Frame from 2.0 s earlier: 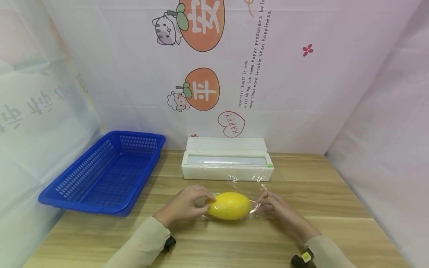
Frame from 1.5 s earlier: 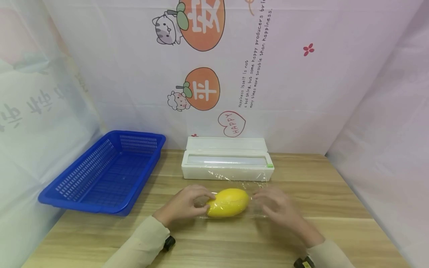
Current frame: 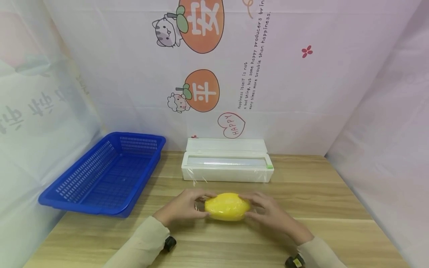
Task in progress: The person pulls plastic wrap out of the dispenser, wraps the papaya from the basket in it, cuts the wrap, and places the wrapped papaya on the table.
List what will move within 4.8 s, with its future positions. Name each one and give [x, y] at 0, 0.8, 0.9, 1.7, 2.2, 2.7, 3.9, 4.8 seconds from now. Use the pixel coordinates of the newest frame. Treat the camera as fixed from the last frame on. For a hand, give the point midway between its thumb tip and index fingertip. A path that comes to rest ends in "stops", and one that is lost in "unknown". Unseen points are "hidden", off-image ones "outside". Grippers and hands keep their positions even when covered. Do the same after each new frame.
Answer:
yellow papaya: [227, 207] [228, 201] [228, 200] [227, 194] [227, 191] [227, 189] [228, 186] [228, 186]
clear plastic wrap sheet: [228, 196] [228, 192] [228, 192] [228, 188] [227, 186] stops
left hand: [218, 206] [220, 202] [221, 201] [220, 194] [219, 190] [217, 186] [227, 186] [225, 186]
right hand: [246, 206] [245, 203] [244, 202] [242, 195] [243, 191] [244, 189] [242, 187] [240, 185]

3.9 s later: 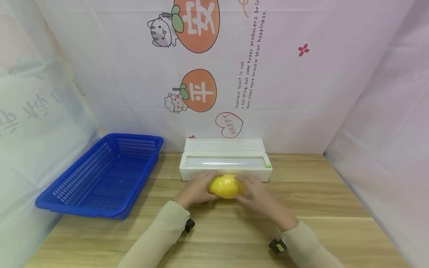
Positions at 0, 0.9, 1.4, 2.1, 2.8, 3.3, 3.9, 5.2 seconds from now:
left hand: [225, 186] [223, 186] [222, 186] [221, 184] [221, 184] [221, 181] [252, 167] [274, 166]
right hand: [240, 187] [239, 185] [238, 185] [249, 177] [273, 162] stops

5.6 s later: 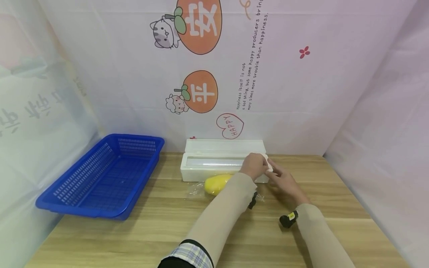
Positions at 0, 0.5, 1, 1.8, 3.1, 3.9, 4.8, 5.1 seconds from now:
left hand: [271, 168] [270, 168] [269, 167] [263, 167] [256, 168] [257, 168] [247, 167] [244, 167]

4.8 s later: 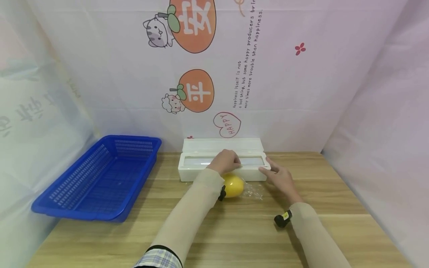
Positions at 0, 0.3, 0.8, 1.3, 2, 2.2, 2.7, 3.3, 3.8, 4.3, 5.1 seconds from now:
left hand: [244, 166] [242, 166] [236, 166] [232, 166] [226, 166] [221, 166] [214, 166] [209, 166] [207, 166] [205, 166] [197, 166]

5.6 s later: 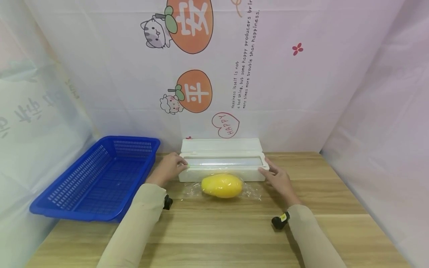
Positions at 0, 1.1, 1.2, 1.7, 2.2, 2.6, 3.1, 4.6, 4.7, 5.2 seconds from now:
yellow papaya: [222, 186] [222, 186] [222, 186] [222, 186] [222, 186] [222, 186] [222, 186] [223, 191] [223, 192] [224, 195]
left hand: [191, 167] [187, 166] [186, 166] [185, 166] [184, 165] [189, 163] [213, 180] [218, 195] stops
right hand: [267, 163] [267, 163] [267, 163] [268, 163] [268, 163] [269, 162] [246, 179] [237, 190] [238, 190] [239, 195]

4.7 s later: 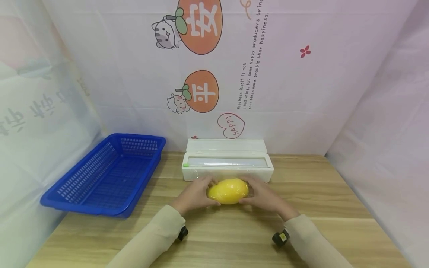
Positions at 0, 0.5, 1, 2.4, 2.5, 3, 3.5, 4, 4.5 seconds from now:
yellow papaya: [228, 191] [229, 195] [229, 197] [230, 202] [230, 200] [229, 199] [228, 198] [227, 196] [228, 200]
clear plastic wrap sheet: [228, 189] [229, 192] [229, 195] [228, 202] [228, 200] [229, 199] [228, 198] [227, 196] [228, 200]
right hand: [242, 190] [244, 194] [244, 197] [249, 200] [249, 199] [249, 197] [249, 188] [239, 194] [240, 197]

